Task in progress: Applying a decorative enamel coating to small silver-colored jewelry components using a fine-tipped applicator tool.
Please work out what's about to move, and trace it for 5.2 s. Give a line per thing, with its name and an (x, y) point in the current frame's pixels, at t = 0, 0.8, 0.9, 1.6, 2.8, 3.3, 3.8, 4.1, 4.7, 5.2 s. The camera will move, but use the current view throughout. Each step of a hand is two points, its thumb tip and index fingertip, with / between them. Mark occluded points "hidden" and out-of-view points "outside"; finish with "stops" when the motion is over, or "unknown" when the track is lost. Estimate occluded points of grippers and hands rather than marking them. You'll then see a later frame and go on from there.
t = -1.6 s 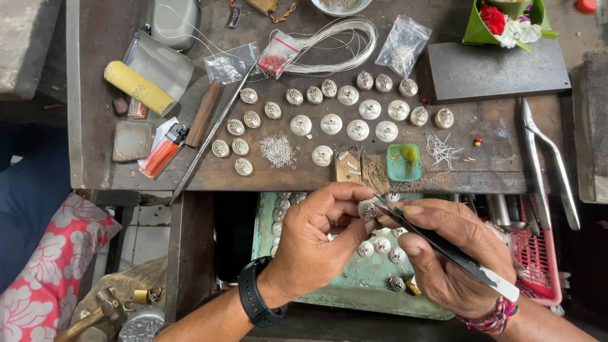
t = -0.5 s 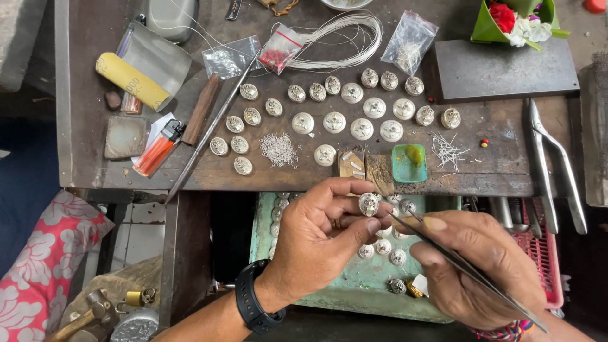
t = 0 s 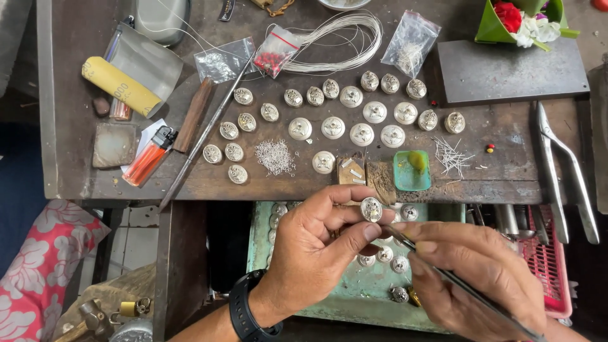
metal tweezers: (461, 283) (433, 281) (434, 281) (424, 281) outside outside stops
thin black brush with a pointed wooden end: hidden hidden hidden hidden outside outside outside outside (569, 192) (516, 181)
right hand: (413, 262)/(427, 245) (400, 269)/(404, 249) (399, 267)/(406, 250) (399, 275)/(401, 251) outside outside outside unknown

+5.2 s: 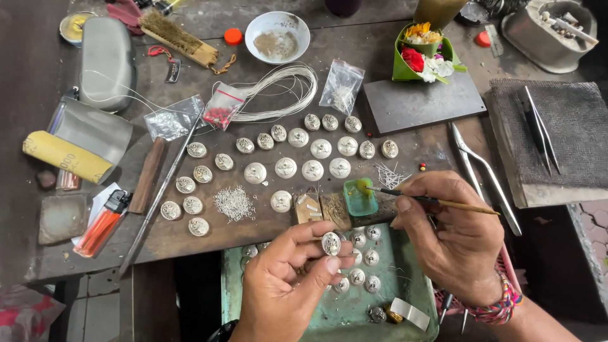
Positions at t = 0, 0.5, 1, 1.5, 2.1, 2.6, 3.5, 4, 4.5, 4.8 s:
thin black brush with a pointed wooden end: (432, 199) (458, 174) (464, 211) (425, 196) (427, 200) (419, 242) (402, 240) stops
right hand: (404, 198)/(407, 190) (438, 197)/(488, 138) (441, 203)/(421, 181) (394, 196)/(399, 192) (401, 198)/(403, 196) (394, 246)/(403, 237) (378, 246)/(380, 242) stops

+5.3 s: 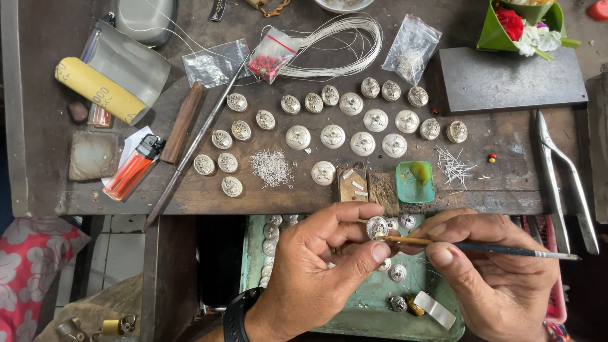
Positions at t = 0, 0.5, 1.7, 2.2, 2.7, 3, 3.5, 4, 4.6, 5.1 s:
thin black brush with a pointed wooden end: (482, 247) (483, 252) (489, 257) (498, 267) (473, 299) (461, 308) (459, 308) (448, 306) (444, 309) (440, 308)
left hand: (384, 249)/(383, 212) (385, 250)/(383, 213) (385, 250)/(381, 213) (382, 252)/(380, 211) (384, 252)/(364, 222) (385, 252)/(364, 224) stops
right hand: (436, 247)/(441, 241) (437, 253)/(444, 243) (437, 255)/(447, 247) (443, 259)/(447, 254) (430, 274)/(427, 263) (416, 281)/(413, 266) (411, 286)/(416, 268) (410, 291)/(406, 278) (399, 287)/(398, 282) (399, 293)/(393, 285)

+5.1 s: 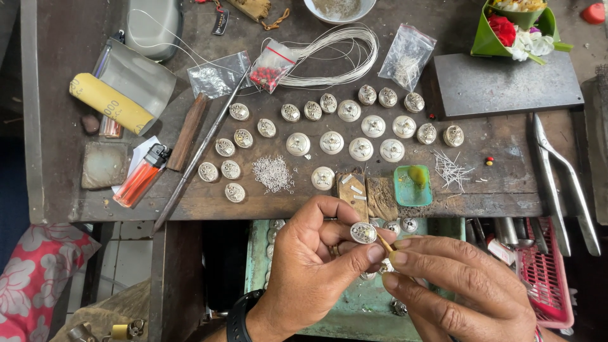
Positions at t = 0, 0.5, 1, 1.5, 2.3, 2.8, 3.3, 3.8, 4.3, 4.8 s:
thin black brush with a pointed wooden end: (434, 306) (433, 307) (445, 307) (485, 281) (456, 295) (457, 294) (457, 293) (460, 293) (468, 296) (470, 296)
left hand: (381, 250)/(357, 226) (381, 250)/(358, 226) (380, 248)/(360, 224) (374, 245)/(374, 207) (377, 247)/(377, 209) stops
right hand: (394, 291)/(389, 284) (385, 289)/(387, 289) (404, 302)/(405, 288) (428, 262)/(431, 254) (404, 273)/(412, 255) (406, 272)/(414, 255) (406, 272)/(413, 254) (413, 271)/(417, 256) (422, 271)/(423, 259) (422, 274)/(425, 257)

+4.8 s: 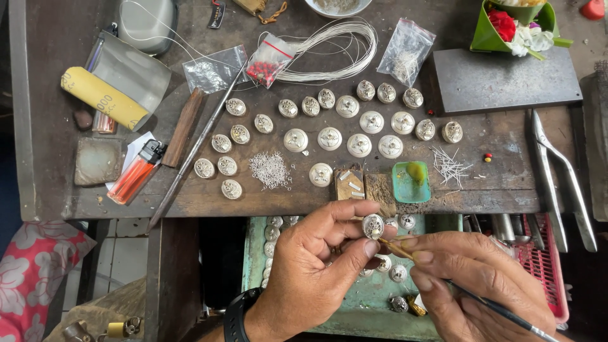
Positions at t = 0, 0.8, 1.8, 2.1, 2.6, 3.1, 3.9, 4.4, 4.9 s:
ornate oval silver bead: (372, 226) (374, 227) (376, 230) (377, 230) (376, 229) (376, 229) (378, 236) (388, 250) (393, 255)
thin black brush with a pointed wooden end: (469, 293) (466, 293) (486, 304) (484, 303) (482, 303) (480, 302) (530, 298) (506, 307) (528, 259)
left hand: (376, 244)/(378, 206) (377, 245)/(378, 207) (376, 248)/(382, 210) (378, 246)/(383, 210) (377, 247)/(383, 209) (377, 246)/(382, 209) (383, 258)/(384, 217) (392, 270)/(394, 230) (394, 273)/(398, 235)
right hand: (421, 271)/(424, 254) (413, 267)/(418, 254) (419, 278)/(427, 262) (419, 277)/(427, 262) (418, 276)/(425, 263) (417, 277)/(426, 262) (480, 268)/(466, 240) (463, 274)/(459, 244) (456, 256)/(450, 255)

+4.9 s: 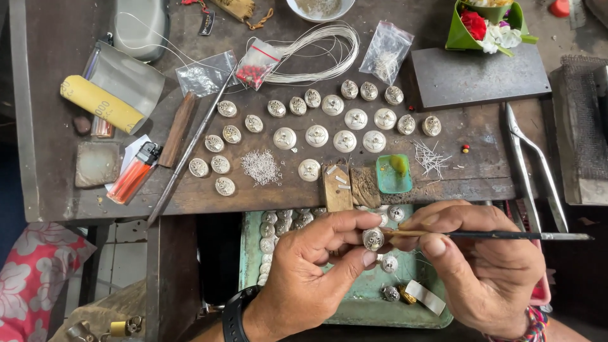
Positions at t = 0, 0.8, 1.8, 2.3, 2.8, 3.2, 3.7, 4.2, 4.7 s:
thin black brush with a pointed wooden end: (489, 235) (478, 231) (479, 232) (481, 231) (481, 230) (481, 230) (480, 230) (481, 256) (420, 253)
right hand: (428, 236)/(423, 236) (424, 235)/(427, 225) (424, 235)/(425, 227) (422, 232)/(413, 234) (421, 231)/(413, 237) (423, 232)/(421, 231) (423, 232)/(418, 230) (434, 236)/(436, 212) (385, 255)/(403, 219)

